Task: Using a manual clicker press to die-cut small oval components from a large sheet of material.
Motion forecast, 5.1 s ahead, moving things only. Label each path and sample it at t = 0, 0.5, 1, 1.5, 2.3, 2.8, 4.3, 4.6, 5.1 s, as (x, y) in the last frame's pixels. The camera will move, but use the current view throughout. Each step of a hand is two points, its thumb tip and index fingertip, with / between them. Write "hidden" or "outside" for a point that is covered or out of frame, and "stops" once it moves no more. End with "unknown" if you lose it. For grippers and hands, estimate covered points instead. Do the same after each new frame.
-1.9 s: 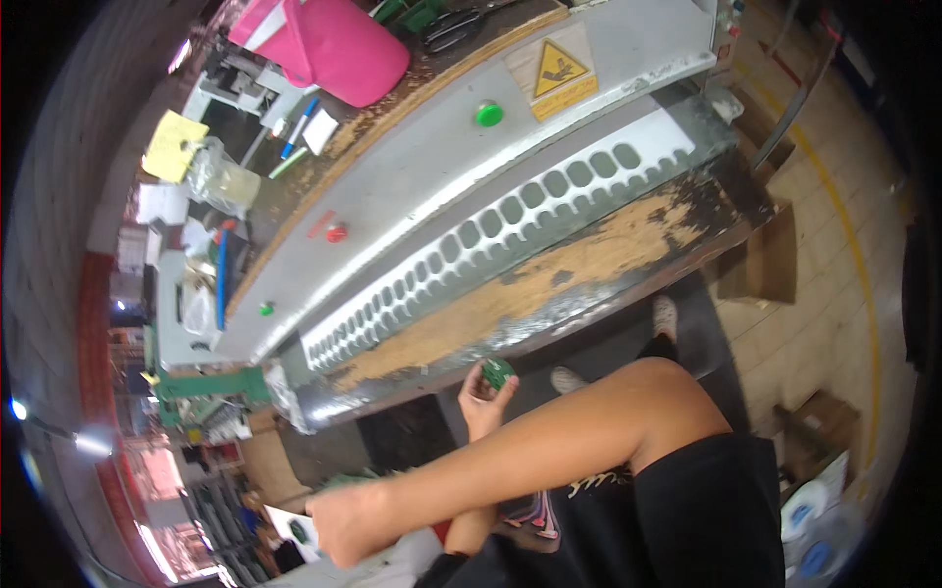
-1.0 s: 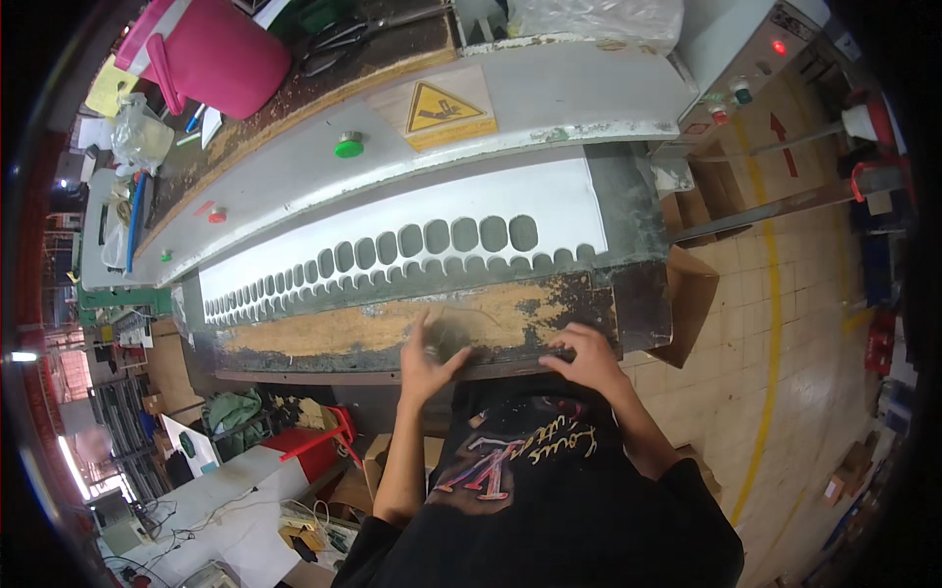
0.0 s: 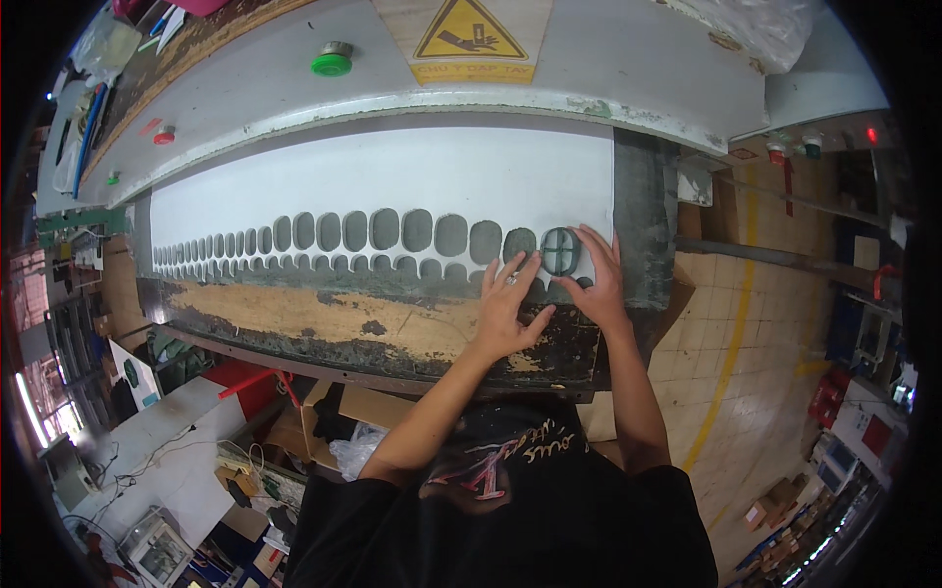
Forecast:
green oval cutting die: (561, 251) (564, 247) (568, 153) hidden hidden hidden (619, 312) (608, 339) (602, 359)
worn sliding press table: (375, 323) (375, 323) (398, 247) (392, 188) (384, 182) (380, 174) (374, 294) stops
bunch of white cut pieces: hidden hidden hidden hidden hidden hidden (562, 235) (558, 228) (542, 217)
left hand: (549, 309)/(538, 257) (551, 308)/(540, 256) (372, 126)/(346, 107) (336, 79)/(318, 109) (448, 266)/(442, 235) (446, 260)/(438, 231) (548, 245)/(566, 212) (538, 231)/(569, 212) (526, 231)/(534, 223)
right hand: (556, 276)/(575, 230) (559, 273)/(578, 227) (522, 325)/(527, 297) (536, 265)/(532, 240) (542, 272)/(537, 244) (531, 270)/(540, 239) (629, 292)/(616, 277) (606, 313)/(594, 298) (579, 323)/(570, 311)

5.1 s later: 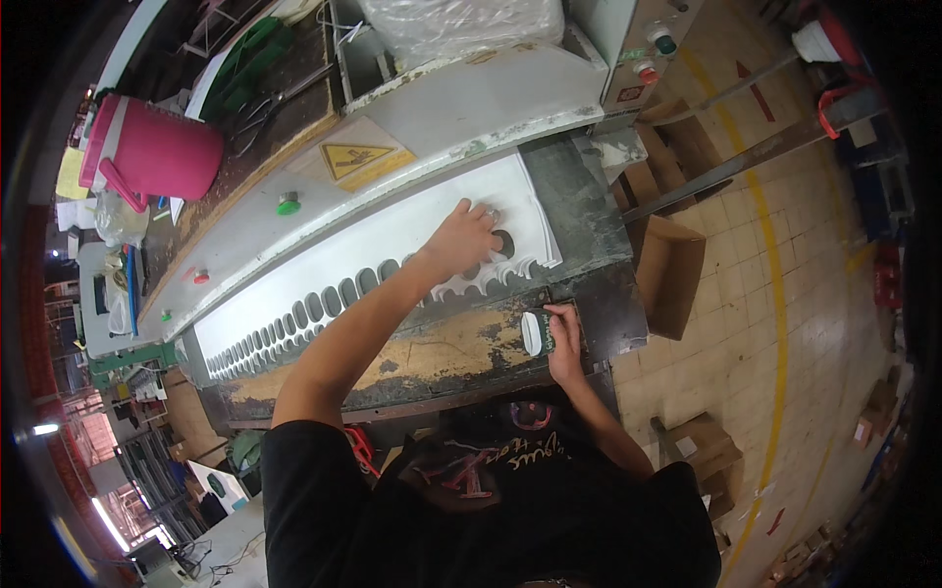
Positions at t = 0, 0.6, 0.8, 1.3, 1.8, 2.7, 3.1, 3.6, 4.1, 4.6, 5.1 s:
green oval cutting die: (540, 332) (510, 311) (448, 318) (339, 376) (300, 393) (301, 281) (311, 314) stops
large white perforated sheet: (358, 257) (358, 257) (358, 257) (358, 257) (358, 257) (358, 257) (350, 273) (362, 291) (349, 300) (331, 311) (317, 313)
bunch of white cut pieces: (490, 243) (446, 302) (420, 320) (320, 367) (281, 384) (157, 245) stops
left hand: (482, 259)/(486, 250) (452, 305)/(456, 297) (427, 320)/(430, 304) (316, 363)/(327, 352) (281, 376)/(283, 374) (236, 326)/(224, 319) (262, 334)/(254, 332) (263, 355)/(263, 352) (264, 359)/(265, 360) (261, 365)/(261, 368) (300, 337)/(279, 310)
right hand: (553, 315)/(544, 309) (509, 326)/(518, 305) (450, 339)/(450, 319) (351, 389)/(345, 358) (307, 405)/(304, 380) (323, 295)/(316, 280) (420, 261)/(439, 252) (434, 292)/(440, 292) (437, 300)/(445, 297) (428, 309)/(433, 293) (380, 310)/(387, 266)

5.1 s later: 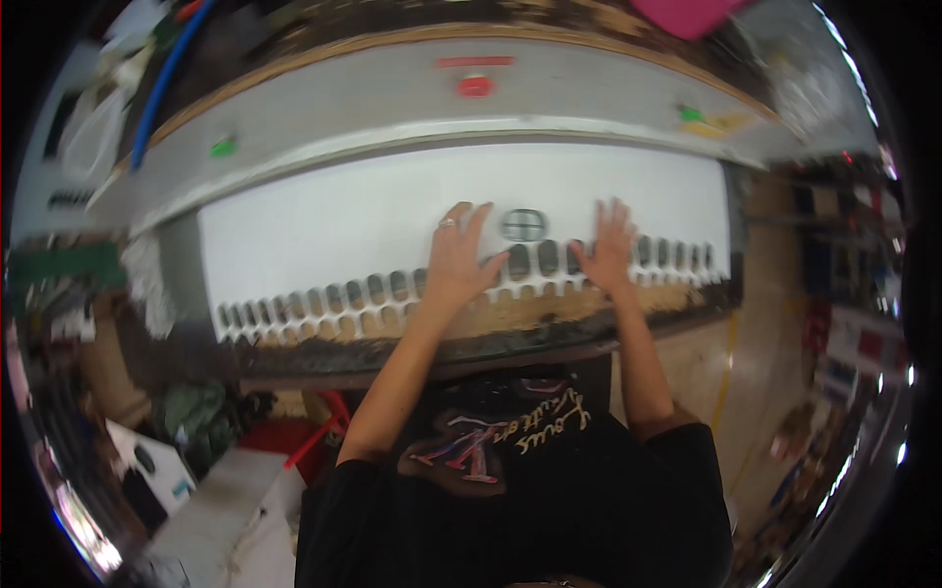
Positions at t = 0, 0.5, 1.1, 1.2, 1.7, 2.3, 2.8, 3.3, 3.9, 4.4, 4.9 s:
green oval cutting die: (524, 225) (506, 227) (712, 254) (708, 256) (683, 272) (672, 290) (672, 287) (672, 287) (673, 287) (709, 228) (707, 228)
large white perforated sheet: (471, 228) (542, 208) (632, 200) (639, 199) (673, 199) (659, 199) (631, 215) (651, 191) (760, 186) stops
left hand: (497, 251)/(480, 205) (519, 240)/(497, 201) (703, 270)/(712, 231) (701, 272)/(714, 234) (688, 286)/(683, 248) (676, 305)/(680, 274) (473, 221)/(441, 256) (414, 203)/(370, 232) (679, 305)/(672, 264) (707, 247)/(703, 209) (705, 272)/(698, 233)
right hand: (567, 242)/(601, 200) (613, 238)/(630, 208) (706, 259)/(705, 249) (707, 260)/(704, 251) (706, 213)/(703, 214) (706, 197)/(707, 194) (703, 204)/(703, 198) (695, 189)/(697, 183) (697, 251)/(699, 231) (705, 247)/(717, 210) (703, 246)/(709, 211)

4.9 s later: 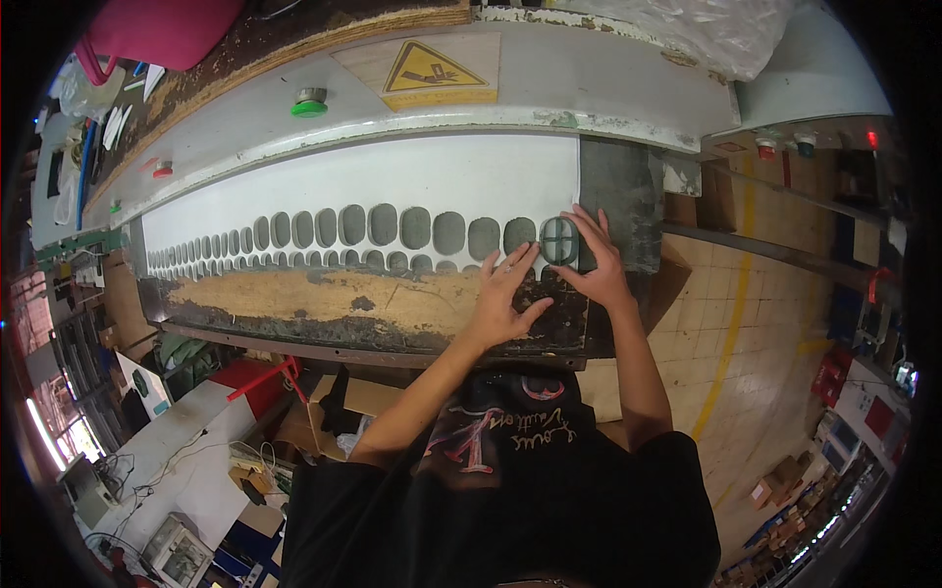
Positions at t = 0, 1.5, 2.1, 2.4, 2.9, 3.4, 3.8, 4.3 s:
green oval cutting die: (559, 240) hidden hidden hidden (554, 229) (598, 293) (591, 277) (593, 272)
worn sliding press table: (368, 306) (392, 187) (388, 172) (390, 185) (364, 281) stops
left hand: (548, 304)/(536, 247) (353, 162)/(340, 176) (438, 246)/(421, 221) (434, 265)/(423, 241) (516, 223)/(519, 185) (549, 249)/(540, 230) (555, 244)/(548, 231) (558, 230)/(546, 214)
right hand: (555, 266)/(566, 215) (523, 252)/(522, 226) (523, 250)/(524, 222) (522, 266)/(525, 240) (538, 234)/(564, 207) (615, 297)/(614, 283) (602, 288)/(599, 274) (603, 282)/(601, 268)

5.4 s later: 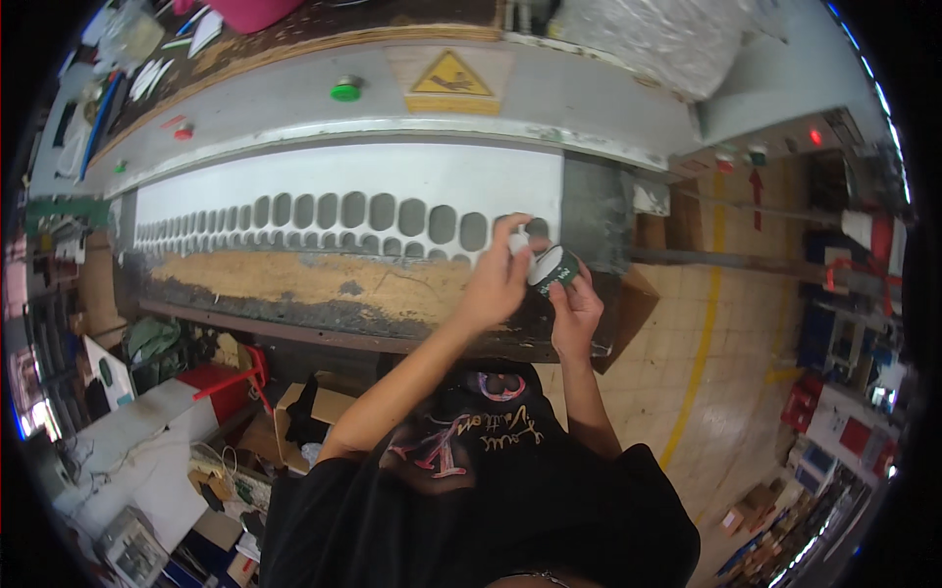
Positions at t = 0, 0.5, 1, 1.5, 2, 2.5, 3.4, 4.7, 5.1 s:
green oval cutting die: (555, 270) (408, 261) (243, 285) (200, 184) (171, 67) stops
large white perforated sheet: (353, 187) (353, 187) (353, 187) (353, 187) (353, 187) (341, 192) (327, 221) (320, 185) (326, 202)
bunch of white cut pieces: (520, 243) (361, 256) (195, 257) (176, 58) (136, 84) stops
left hand: (524, 247)/(528, 229) (369, 239)/(378, 230) (194, 241)/(189, 232) (178, 64)/(171, 35) (189, 212)/(178, 194) (182, 220)/(178, 219) (176, 249)/(176, 254) (159, 237)/(157, 236) (157, 236)/(156, 237)
right hand: (550, 282)/(555, 263) (403, 286)/(410, 247) (244, 304)/(246, 270) (203, 197)/(213, 148) (206, 129)/(198, 107) (394, 196)/(416, 190) (396, 251)/(408, 253) (413, 263)/(435, 253) (404, 241)/(422, 228)

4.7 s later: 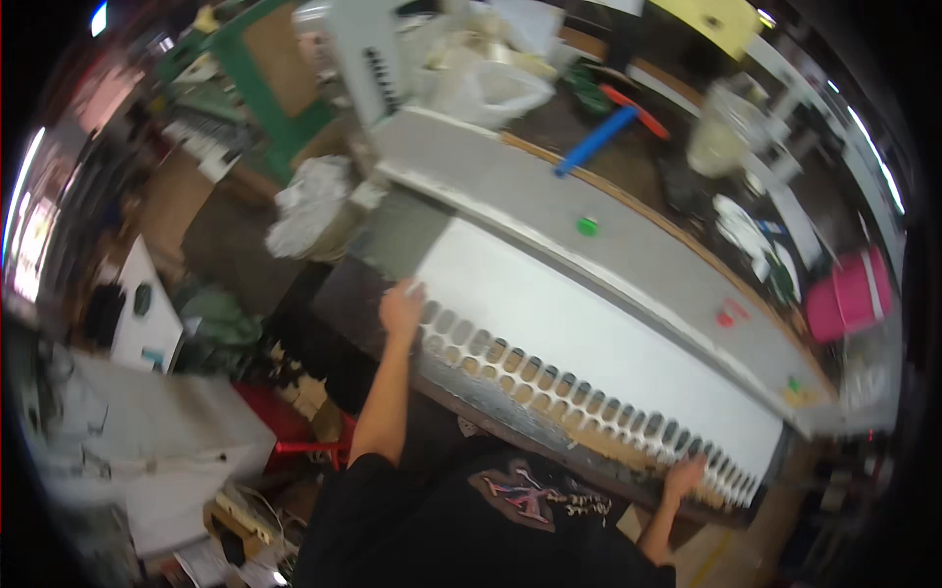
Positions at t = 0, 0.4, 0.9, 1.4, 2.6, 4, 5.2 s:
green oval cutting die: (780, 279) (780, 279) (780, 279) (780, 279) (431, 264) (438, 282) (459, 232)
large white perforated sheet: (596, 345) (601, 366) (600, 369) (609, 370) stops
worn sliding press table: (552, 419) (552, 419) (552, 419) (552, 419) (552, 419) (552, 419) (570, 395)
left hand: (424, 286)/(412, 279) (401, 274)/(388, 270) (405, 277)/(390, 271) (769, 306)/(773, 272) (423, 301)/(426, 252) (424, 307)/(429, 282) (436, 346)/(448, 329)
right hand: (688, 456)/(704, 452) (691, 439)/(702, 434) (690, 450)/(700, 437) (574, 393)/(600, 369) (437, 305)/(463, 265) (439, 308)/(458, 274) (492, 272)/(504, 277)

